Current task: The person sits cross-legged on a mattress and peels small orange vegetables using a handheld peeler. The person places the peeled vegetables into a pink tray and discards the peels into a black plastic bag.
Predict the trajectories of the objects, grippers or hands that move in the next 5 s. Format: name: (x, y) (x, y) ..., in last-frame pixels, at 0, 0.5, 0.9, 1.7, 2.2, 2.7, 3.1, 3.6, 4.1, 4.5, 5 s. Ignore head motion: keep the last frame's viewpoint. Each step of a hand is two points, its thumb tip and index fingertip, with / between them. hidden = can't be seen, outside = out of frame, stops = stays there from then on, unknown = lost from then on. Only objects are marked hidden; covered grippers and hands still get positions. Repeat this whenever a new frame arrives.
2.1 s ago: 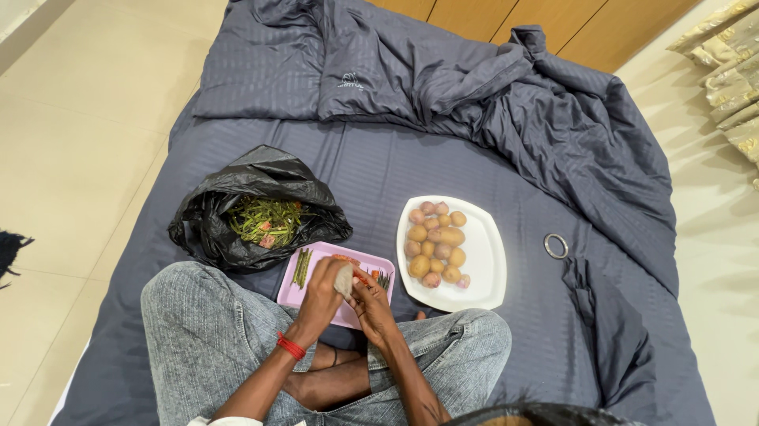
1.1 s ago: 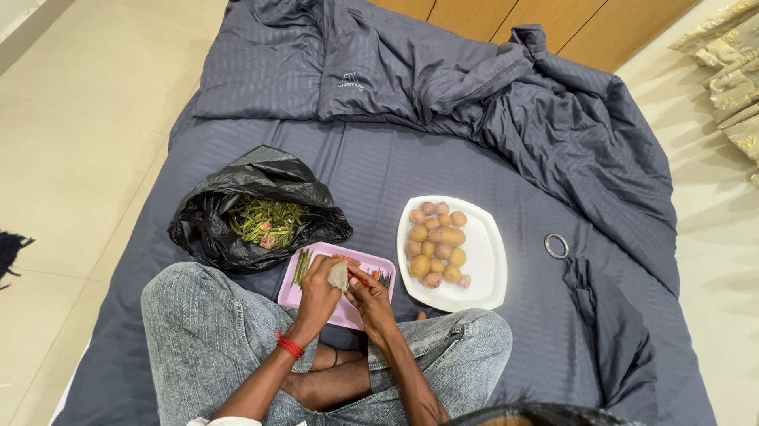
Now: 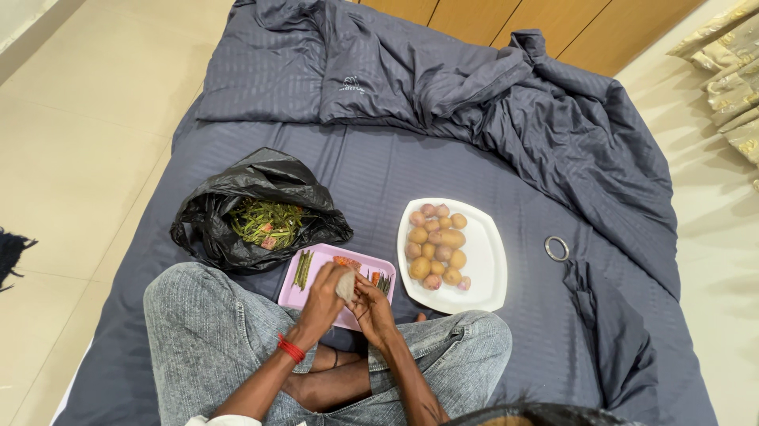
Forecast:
beige cloth: (346, 285) (325, 273) (293, 264) (296, 266) (297, 266) (299, 267) (299, 267) (301, 269) (302, 269) (304, 270) (313, 271)
small orange carrot: (357, 279) (346, 276) (349, 267) (342, 258) (338, 264) stops
short orange carrot piece: (376, 278) (376, 278) (376, 278) (376, 278) (376, 278) (376, 278) (373, 277) (379, 273) (349, 262) (347, 263) hidden
left hand: (336, 294)/(350, 269) (313, 284)/(327, 257) (296, 252)/(291, 243) (303, 250)/(299, 245) (303, 250)/(299, 246) (305, 251)/(300, 247) (305, 251)/(301, 248) (306, 252)/(303, 248) (308, 253)/(303, 250) (310, 257)/(305, 255) (314, 254)/(320, 255)
right hand: (360, 284)/(348, 269) (359, 285)/(348, 275) (359, 272)/(357, 270) (348, 264)/(351, 253) (361, 259)/(356, 252) (387, 265)/(384, 263) (373, 277)/(376, 268) (376, 273)/(380, 271) (351, 260)/(356, 264) (354, 260)/(359, 262) (317, 261)/(315, 259)

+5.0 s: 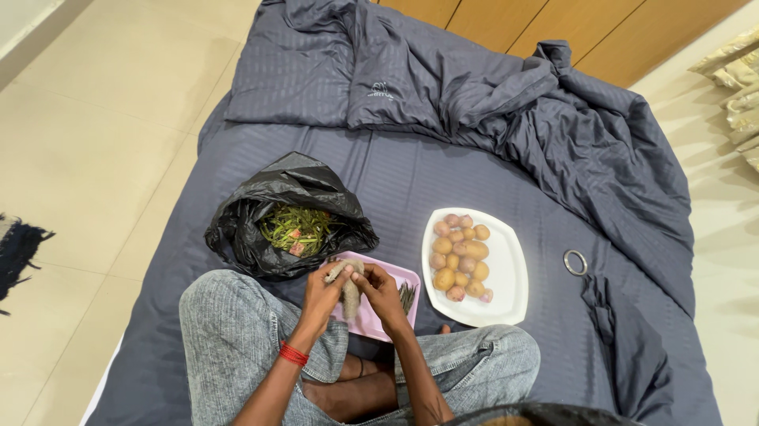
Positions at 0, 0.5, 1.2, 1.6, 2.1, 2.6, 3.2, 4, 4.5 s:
beige cloth: (349, 284) (319, 277) (323, 282) (325, 283) (324, 280) (348, 276) (381, 296) (380, 305) (376, 301)
thick orange carrot piece: (296, 250) (296, 250) (294, 246) (293, 244) (304, 232) (390, 265) (381, 274) stops
left hand: (351, 268)/(356, 268) (326, 274)/(327, 271) (331, 279)/(332, 279) (333, 281)/(328, 278) (331, 279)/(331, 270) (357, 276)/(356, 266) (377, 299)/(382, 278) (366, 311)/(382, 286) (368, 309)/(380, 283)
right hand: (353, 274)/(350, 270) (338, 236)/(332, 233) (303, 248)/(296, 237) (304, 242)/(299, 233) (318, 235)/(315, 222) (401, 268)/(399, 259) (387, 293)/(385, 275) (385, 291)/(379, 273) (385, 291)/(378, 276)

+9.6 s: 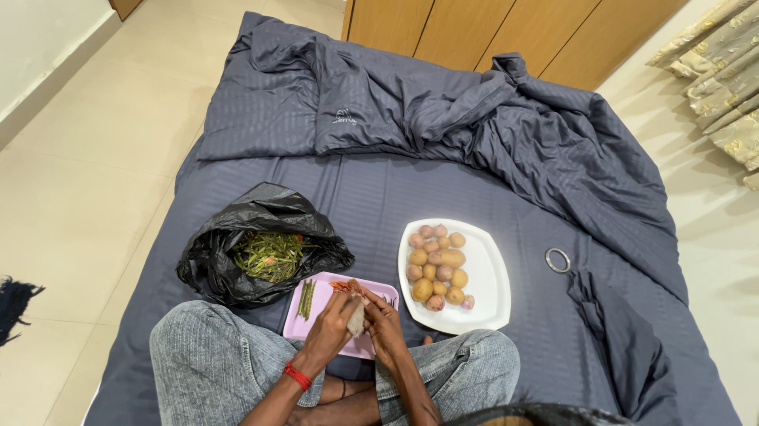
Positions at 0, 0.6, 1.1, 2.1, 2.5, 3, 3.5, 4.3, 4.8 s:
left hand: (356, 324)/(360, 297) (342, 315)/(352, 289) (336, 311)/(351, 287) (343, 326)/(358, 298) (343, 325)/(357, 298) (344, 320)/(353, 293) (340, 319)/(349, 290) (343, 320)/(354, 294) (358, 325)/(363, 303)

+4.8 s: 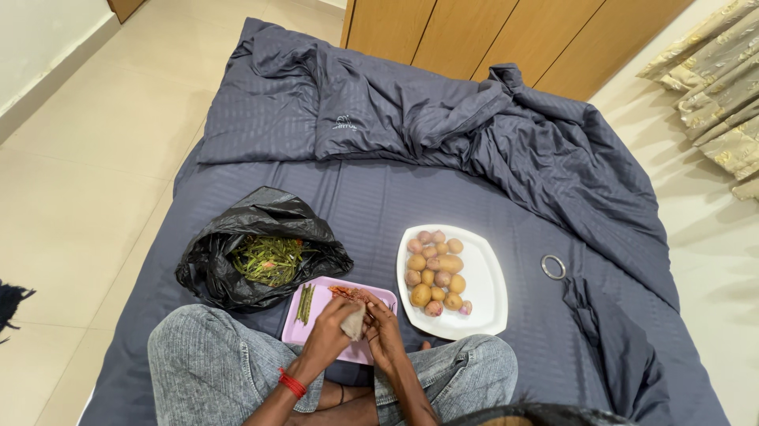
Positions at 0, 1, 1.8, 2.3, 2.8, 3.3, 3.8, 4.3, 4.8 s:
beige cloth: (353, 322) (354, 325) (357, 326) (357, 325) (355, 325) (353, 318) (349, 314) (344, 307) (351, 314)
left hand: (356, 326)/(362, 304) (346, 333)/(358, 305) (353, 329)/(361, 305) (344, 334)/(358, 305) (346, 334)/(355, 304) (345, 325)/(354, 300) (339, 318)/(350, 294) (333, 317)/(344, 291) (345, 321)/(352, 299)

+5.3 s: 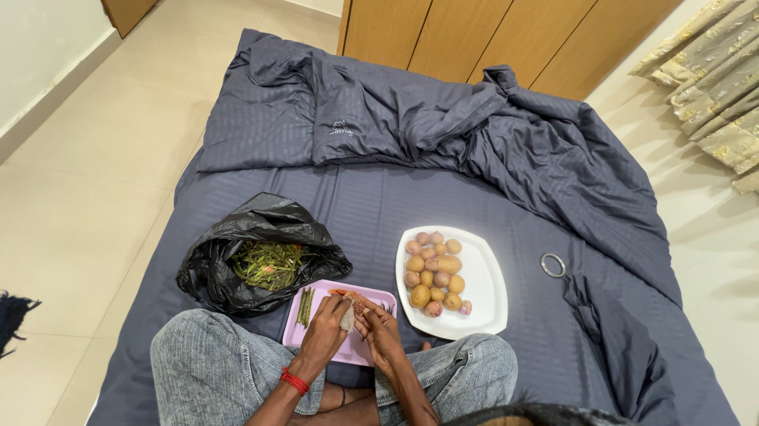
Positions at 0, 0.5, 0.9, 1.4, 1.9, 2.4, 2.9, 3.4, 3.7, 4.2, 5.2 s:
beige cloth: (347, 317) (348, 318) (346, 312) (340, 309) (316, 306) (337, 334) (336, 330) (318, 315) (296, 304) (301, 306) (304, 305)
left hand: (340, 326)/(349, 301) (340, 325)/(351, 301) (337, 320)/(347, 296) (329, 318)/(342, 294) (316, 290)/(315, 284) (343, 320)/(346, 315) (340, 313)/(344, 310) (329, 308)/(324, 300) (303, 294)/(306, 289) (304, 297)/(307, 293) (307, 299)/(308, 296)
right hand: (368, 312)/(361, 301) (366, 311)/(360, 299) (364, 314)/(356, 301) (363, 315)/(353, 302) (374, 306)/(370, 299) (355, 295)/(356, 292) (358, 290)/(358, 289) (335, 291)/(330, 295) (299, 262)/(296, 263) (290, 238)/(282, 223) (281, 265)/(272, 248)

